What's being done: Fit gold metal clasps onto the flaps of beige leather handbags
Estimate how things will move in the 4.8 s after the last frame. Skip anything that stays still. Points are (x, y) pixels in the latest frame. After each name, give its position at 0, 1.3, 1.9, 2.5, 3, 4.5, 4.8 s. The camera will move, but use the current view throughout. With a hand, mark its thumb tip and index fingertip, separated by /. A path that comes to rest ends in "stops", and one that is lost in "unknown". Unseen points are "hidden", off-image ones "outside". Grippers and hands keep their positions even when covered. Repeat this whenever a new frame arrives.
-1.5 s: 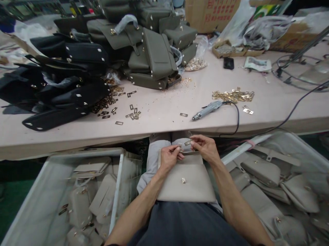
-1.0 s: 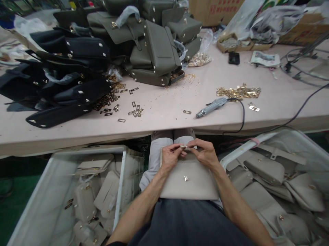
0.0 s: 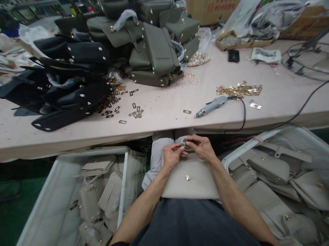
gold clasp front plate: (184, 143) (191, 153) (190, 159) (189, 168) (188, 167) (187, 152) (188, 153)
left hand: (186, 146)/(185, 144) (185, 160)/(188, 158) (187, 164)/(180, 164) (190, 166)/(186, 164) (191, 166)/(186, 164) (192, 153)/(193, 155) (191, 154)/(191, 153)
right hand: (187, 143)/(185, 141) (195, 155)/(194, 151) (193, 159)/(192, 155) (187, 162)/(187, 161) (187, 161)/(187, 162) (188, 148)/(188, 152) (188, 148)/(188, 151)

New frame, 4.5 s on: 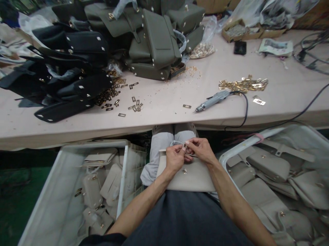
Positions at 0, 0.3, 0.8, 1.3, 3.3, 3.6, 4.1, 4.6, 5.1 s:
beige leather handbag: (187, 171) (187, 171) (185, 170) (184, 170) (179, 168) (183, 168) stops
slotted metal backing plate: (187, 106) (187, 106) (187, 106) (185, 105) (181, 139) (183, 141) stops
left hand: (189, 147)/(190, 149) (188, 148)/(189, 147) (187, 144)/(186, 145) (185, 142)/(184, 145) (184, 141)/(187, 142) (185, 142)/(188, 142) (185, 142)/(190, 141) (185, 143)/(188, 144) (186, 143)/(188, 145)
right hand: (185, 142)/(186, 146) (185, 142)/(186, 145) (183, 140)/(184, 144) (188, 105)/(187, 102) (182, 135)/(183, 134) (186, 138)/(184, 137) stops

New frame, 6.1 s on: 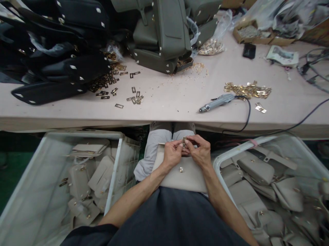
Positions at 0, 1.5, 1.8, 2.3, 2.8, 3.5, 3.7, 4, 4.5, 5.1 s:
beige leather handbag: (182, 169) (182, 170) (182, 172) (183, 171) (182, 173) (178, 171) (178, 168) (178, 163) stops
grey corded electric screwdriver: (217, 103) (217, 103) (217, 103) (217, 103) (217, 103) (220, 99) (219, 90) (215, 84) (211, 84) (211, 84)
left hand: (187, 144)/(188, 142) (184, 146)/(185, 143) (185, 146)/(186, 143) (186, 146)/(186, 145) (186, 143)/(187, 150) (183, 143)/(185, 150) (182, 143)/(184, 150) (180, 141)/(182, 146) stops
right hand: (188, 141)/(185, 139) (185, 142)/(183, 140) (186, 143)/(183, 141) (186, 143)/(183, 141) (208, 120)/(212, 116) (223, 88)/(222, 88) (221, 80)/(223, 82) (216, 76)/(218, 79) (213, 77)/(215, 79) (212, 77)/(215, 80)

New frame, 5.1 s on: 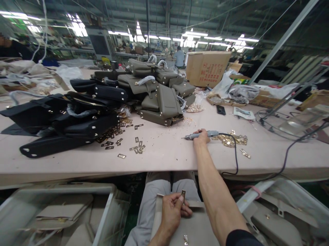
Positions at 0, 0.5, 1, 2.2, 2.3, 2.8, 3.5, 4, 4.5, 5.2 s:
beige leather handbag: (185, 228) (186, 229) (186, 231) (192, 238) (191, 238) (190, 240) (189, 233) (190, 238) (190, 239) (189, 243)
grey corded electric screwdriver: (202, 135) (202, 136) (203, 136) (223, 185) (220, 187) (214, 189) (209, 185) (216, 190) (212, 189) (202, 183)
left hand: (185, 195)/(187, 202) (185, 195)/(187, 202) (185, 195)/(187, 204) (189, 195)/(190, 204) (188, 195)/(190, 203) (189, 197)/(189, 203) (188, 199)/(190, 202) (188, 198)/(190, 203) (188, 199)/(190, 204) (187, 201)/(189, 208)
right hand: (201, 130)/(203, 131) (202, 130)/(204, 132) (202, 130)/(205, 132) (212, 176)/(214, 177) (209, 177)/(210, 177) (198, 180)/(200, 182) (196, 178)/(197, 179) (202, 181)/(202, 185) (196, 182)/(198, 182) (188, 187)/(192, 187)

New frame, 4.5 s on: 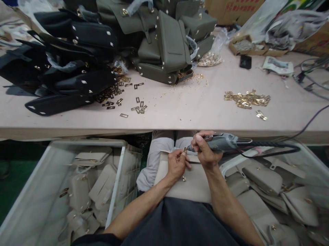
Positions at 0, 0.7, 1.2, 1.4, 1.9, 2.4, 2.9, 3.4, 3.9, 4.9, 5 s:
beige leather handbag: (186, 178) (184, 180) (184, 181) (184, 181) (185, 181) (185, 181) (186, 180) (186, 179) (187, 181) (189, 168) (188, 166)
slotted metal backing plate: (185, 150) (184, 152) (183, 151) (184, 152) (183, 152) (183, 153) (184, 149) (183, 148) (186, 162) (181, 149) (181, 149)
grey corded electric screwdriver: (214, 143) (203, 139) (197, 131) (198, 131) (200, 135) (200, 139) (262, 130) (253, 121) (259, 131) (231, 95) (230, 93)
left hand: (187, 152)/(188, 156) (186, 153)/(187, 158) (187, 151)/(187, 159) (187, 152)/(187, 159) (186, 154)/(187, 160) (186, 154)/(187, 160) (186, 152)/(188, 153) (184, 150)/(185, 149) (188, 162)/(188, 161) (184, 152)/(184, 153) (184, 151)/(183, 152)
right hand: (197, 137)/(198, 138) (187, 142)/(192, 142) (213, 128)/(193, 120) (212, 129)/(192, 122) (193, 137)/(192, 129) (187, 140)/(189, 133) (254, 130)/(242, 123) (255, 109)/(244, 112) (264, 122)/(255, 121) unknown

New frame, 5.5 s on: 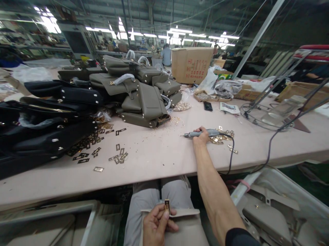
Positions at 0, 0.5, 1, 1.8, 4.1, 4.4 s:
beige leather handbag: (178, 232) (179, 233) (178, 234) (178, 236) outside outside
slotted metal backing plate: (167, 205) (167, 206) (167, 206) (167, 206) (158, 199) (163, 200)
grey corded electric screwdriver: (202, 133) (201, 134) (202, 134) (202, 134) (209, 198) (202, 210)
left hand: (169, 210)/(170, 209) (170, 211)/(171, 210) (170, 211)/(171, 210) (169, 211)/(171, 210) (161, 200)/(166, 201) (166, 205)/(170, 203)
right hand: (202, 126)/(204, 131) (203, 126)/(205, 131) (202, 127)/(205, 131) (202, 128)/(205, 131) (198, 181)/(199, 178) (188, 197)/(192, 195)

